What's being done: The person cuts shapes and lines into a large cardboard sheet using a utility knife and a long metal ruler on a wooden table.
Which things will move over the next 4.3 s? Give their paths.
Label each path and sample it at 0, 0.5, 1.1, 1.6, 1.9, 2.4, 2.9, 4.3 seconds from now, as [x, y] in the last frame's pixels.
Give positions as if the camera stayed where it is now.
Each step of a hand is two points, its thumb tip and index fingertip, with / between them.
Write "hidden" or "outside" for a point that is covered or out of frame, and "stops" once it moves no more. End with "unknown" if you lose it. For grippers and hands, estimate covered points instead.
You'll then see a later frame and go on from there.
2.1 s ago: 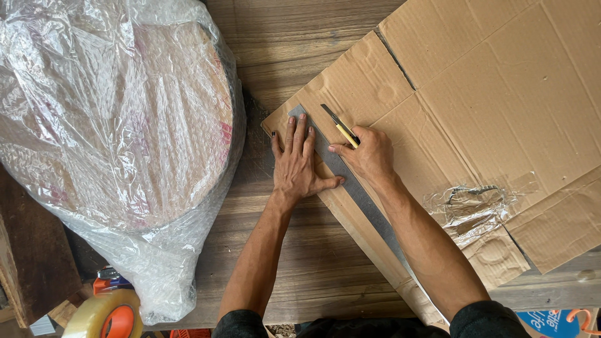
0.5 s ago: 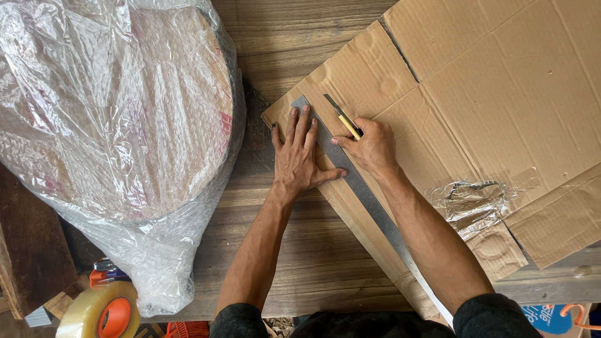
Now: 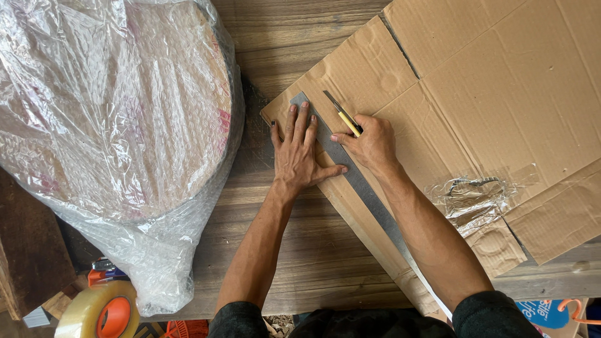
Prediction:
right hand: [334, 135]/[348, 131] [335, 135]/[348, 132] [336, 133]/[349, 133] [345, 121]/[349, 128] [345, 122]/[349, 128] [344, 122]/[348, 128] [344, 121]/[349, 128] [349, 122]/[349, 129]

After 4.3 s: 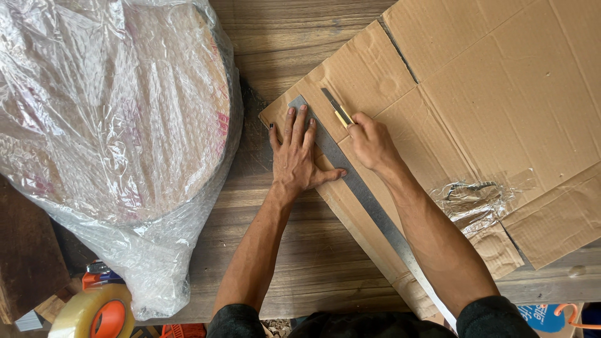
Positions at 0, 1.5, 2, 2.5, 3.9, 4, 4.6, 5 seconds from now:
long metal ruler: [379, 217] [381, 220] [374, 211] [372, 209] [371, 209] [372, 209] [380, 222] [363, 219]
yellow utility knife: [346, 119] [329, 122] [362, 59] [353, 57] [355, 53] [356, 57] [347, 128] [334, 142]
left hand: [345, 173]/[315, 122] [332, 162]/[314, 122] [345, 176]/[316, 123] [346, 176]/[316, 123] [346, 175]/[317, 123] [346, 175]/[317, 123] [350, 186]/[317, 125] [313, 164]/[308, 127]
right hand: [348, 126]/[347, 133] [333, 133]/[330, 113] [330, 75]/[334, 72] [322, 74]/[334, 74] [327, 73]/[336, 74] [328, 72]/[335, 73] [331, 147]/[348, 144] [320, 166]/[333, 154]

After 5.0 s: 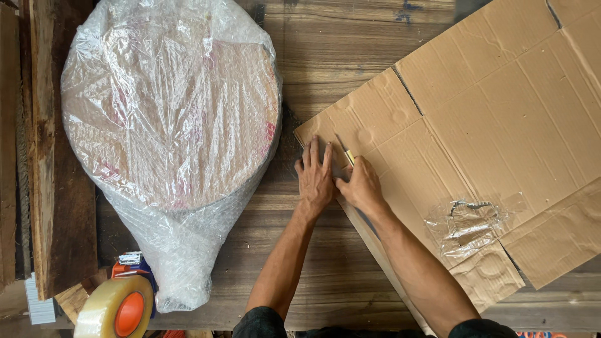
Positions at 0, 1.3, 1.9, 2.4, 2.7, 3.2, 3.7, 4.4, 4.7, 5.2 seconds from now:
long metal ruler: [374, 228] [424, 252] [453, 153] [443, 76] [441, 74] [432, 87] [430, 99] [421, 89] [403, 81] [406, 87]
yellow utility knife: [351, 159] [349, 172] [352, 147] [352, 129] [351, 125] [349, 146] [347, 157] [352, 140] stops
left hand: [331, 178]/[330, 144] [330, 170]/[317, 158] [319, 156]/[312, 158] [312, 148]/[306, 146] [321, 149]/[308, 128] [319, 171]/[306, 157] [320, 182]/[296, 175] [344, 182]/[319, 169] stops
right hand: [337, 178]/[349, 170] [340, 186]/[352, 186] [339, 160]/[349, 151] [341, 143]/[350, 131] [342, 139]/[349, 126] [340, 158]/[345, 144] [342, 165]/[344, 156] [343, 148]/[348, 140] [341, 142]/[346, 135] [341, 143]/[349, 135]

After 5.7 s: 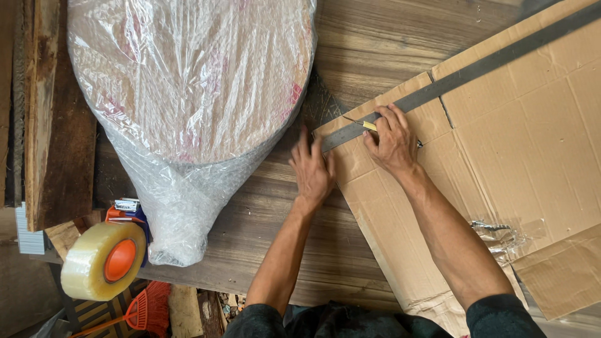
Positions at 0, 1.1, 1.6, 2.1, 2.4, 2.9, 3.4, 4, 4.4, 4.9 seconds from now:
long metal ruler: [456, 79] [457, 93] [456, 92] [456, 88] [452, 88] [446, 83] [439, 83] stops
yellow utility knife: [378, 129] [394, 135] [392, 135] [392, 135] [391, 133] [388, 126] stops
left hand: [332, 153]/[324, 139] [314, 136]/[312, 131] [318, 146]/[322, 139] [333, 174]/[323, 145] [335, 172]/[321, 146] [337, 170]/[322, 142] [337, 169]/[321, 142] [337, 169]/[321, 142] stops
right hand: [365, 134]/[376, 128] [380, 126]/[392, 131] [368, 132]/[392, 133] [361, 138]/[390, 132] [362, 134]/[390, 129] [357, 130]/[387, 123] [356, 128]/[385, 122] [372, 118]/[384, 122] stops

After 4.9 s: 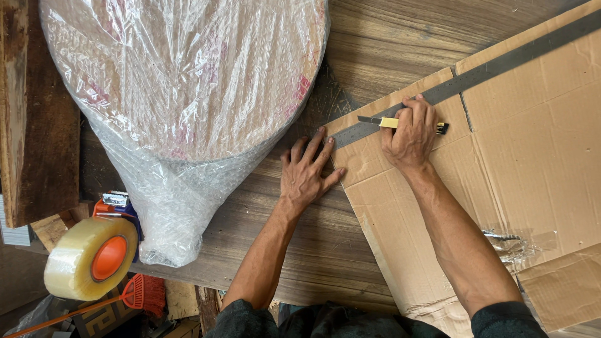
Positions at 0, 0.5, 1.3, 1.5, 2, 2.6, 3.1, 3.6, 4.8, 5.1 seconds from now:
yellow utility knife: [399, 123] [399, 125] [399, 124] [399, 125] [399, 125] [399, 124] [398, 123] [386, 112] [402, 103] [412, 98]
left hand: [343, 170]/[333, 140] [344, 169]/[331, 137] [343, 167]/[331, 138] [343, 167]/[331, 138] [343, 168]/[331, 138] [347, 166]/[332, 137] [386, 182]/[364, 141] stops
right hand: [388, 116]/[398, 121] [382, 116]/[398, 121] [382, 117]/[398, 122] [383, 117]/[398, 122] [383, 117]/[398, 123] [377, 116]/[398, 121] [371, 117]/[397, 120] [368, 119]/[383, 111] [369, 119]/[379, 121] [378, 115]/[387, 118]

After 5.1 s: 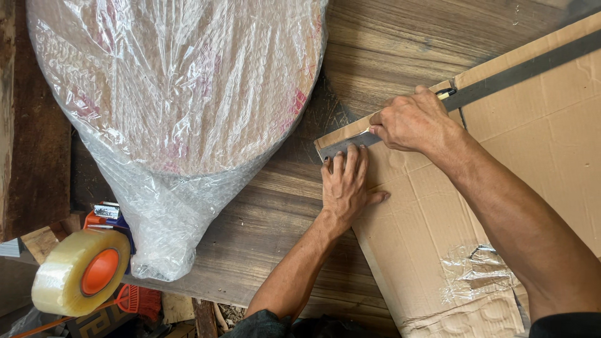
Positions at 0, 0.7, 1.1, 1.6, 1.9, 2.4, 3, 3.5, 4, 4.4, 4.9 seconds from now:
long metal ruler: [464, 96] [471, 94] [466, 95] [474, 115] [487, 134] [489, 198] [462, 222] [448, 243] [425, 255] [414, 261] [414, 260]
yellow utility knife: [408, 111] [426, 104] [404, 116] [405, 127] [414, 135] [422, 153] [420, 161] [414, 170] [408, 162] [401, 173] [406, 166]
left hand: [385, 197]/[363, 149] [385, 198]/[363, 150] [386, 197]/[363, 148] [388, 193]/[365, 156] [387, 195]/[367, 157] [388, 194]/[364, 157] [391, 200]/[366, 157] [388, 201]/[363, 160] [387, 191]/[362, 162] [383, 192]/[363, 154] [381, 192]/[364, 154]
right hand: [375, 128]/[383, 130] [391, 122]/[396, 123] [380, 132]/[390, 108] [374, 145]/[395, 130] [379, 144]/[405, 144] [380, 154]/[408, 155] [383, 156]/[407, 167] [379, 162]/[402, 172] [390, 179]/[400, 176] [385, 183]/[385, 182] [388, 186]/[387, 177]

